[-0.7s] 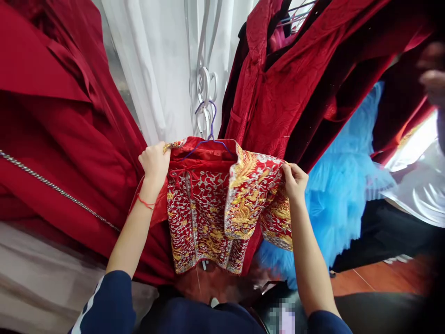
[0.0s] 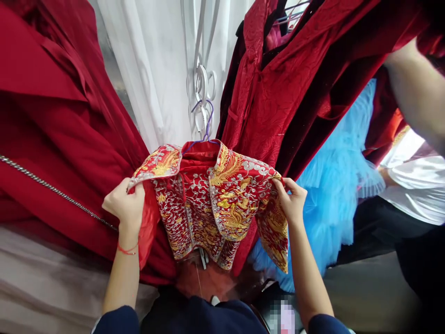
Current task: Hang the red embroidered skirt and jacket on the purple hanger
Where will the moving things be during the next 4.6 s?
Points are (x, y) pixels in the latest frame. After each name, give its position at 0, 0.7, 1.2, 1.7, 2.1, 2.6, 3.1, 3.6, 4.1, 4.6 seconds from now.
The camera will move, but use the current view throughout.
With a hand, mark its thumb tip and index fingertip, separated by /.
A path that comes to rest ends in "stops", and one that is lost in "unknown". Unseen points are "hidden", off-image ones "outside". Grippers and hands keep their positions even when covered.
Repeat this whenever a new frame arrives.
red and gold embroidered jacket: (216, 190) (213, 197) (214, 192) (202, 191) (204, 192) (208, 193) (207, 193) (202, 194) (192, 203) (201, 193)
left hand: (137, 181)/(136, 191) (175, 195)/(175, 195) (149, 164)/(148, 166) (125, 166)/(124, 165) (157, 185)/(142, 187) (169, 167)/(158, 165) (169, 171)/(161, 165) (139, 204)/(135, 204) (84, 173)/(85, 179) (101, 198)/(75, 200)
right hand: (274, 181)/(273, 183) (180, 193)/(182, 191) (146, 165)/(141, 162) (205, 176)/(200, 171) (200, 190)/(203, 192) (203, 185)/(200, 184) (194, 212)/(201, 212) (186, 230)/(186, 231) (178, 245)/(166, 245) (197, 204)/(205, 209)

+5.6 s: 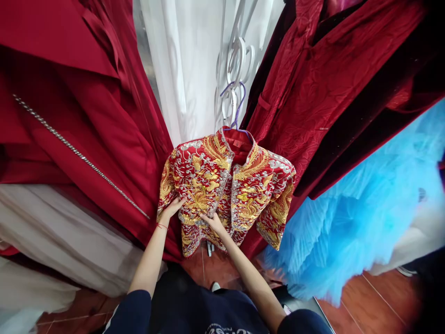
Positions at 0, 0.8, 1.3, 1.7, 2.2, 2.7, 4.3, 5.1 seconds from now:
left hand: (188, 197)/(190, 194) (195, 193)/(190, 187) (229, 230)/(223, 220) (239, 210)/(238, 208) (230, 221)/(229, 215) (228, 230)/(227, 224) (224, 239)/(218, 231) (223, 243)/(218, 235)
right hand: (200, 216)/(201, 212) (224, 224)/(225, 224) unknown

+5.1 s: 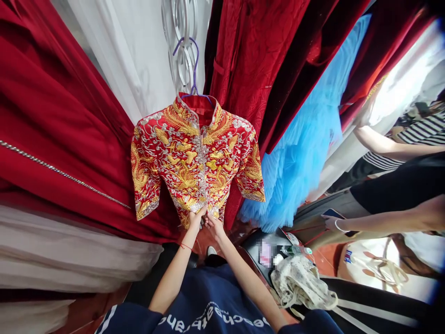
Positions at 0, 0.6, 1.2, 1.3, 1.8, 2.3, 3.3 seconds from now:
left hand: (207, 206)/(202, 202) (203, 211)/(201, 207) (200, 208)/(200, 209) (199, 207)/(200, 209) (205, 211)/(203, 208) (203, 211)/(200, 210) (197, 211)/(203, 210)

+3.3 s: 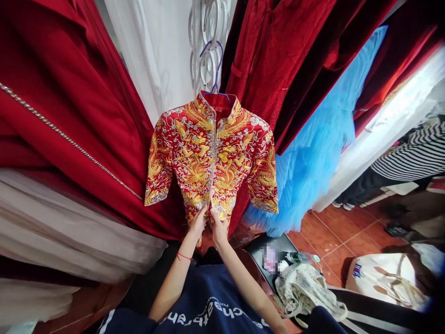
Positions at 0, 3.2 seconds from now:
left hand: (208, 205)/(214, 206) (207, 213)/(205, 211)

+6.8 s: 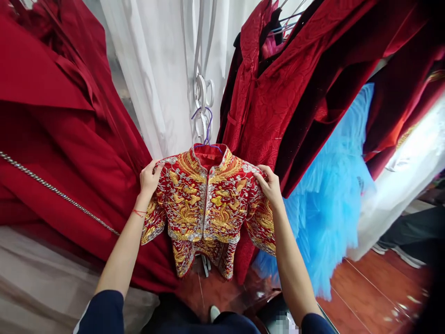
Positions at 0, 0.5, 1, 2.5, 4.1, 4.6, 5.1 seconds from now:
left hand: (163, 163)/(163, 162) (163, 173)/(160, 170) (162, 165)/(159, 171) (157, 177)/(151, 186) (165, 236)/(164, 235) unknown
right hand: (254, 172)/(254, 168) (252, 170)/(250, 167) (250, 160)/(248, 161) (254, 171)/(253, 173) unknown

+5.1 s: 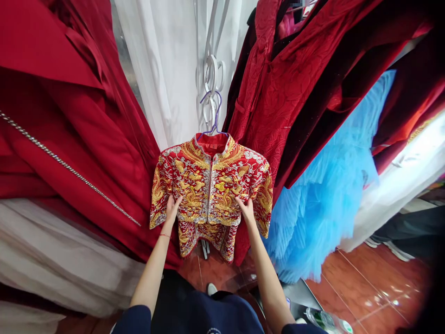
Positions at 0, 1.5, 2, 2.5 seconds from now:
left hand: (181, 198)/(176, 193) (184, 223)/(179, 217) (203, 293)/(203, 291) (215, 230)/(213, 234)
right hand: (236, 199)/(240, 194) (236, 220)/(239, 211) (231, 290)/(231, 293) (235, 242)/(230, 244)

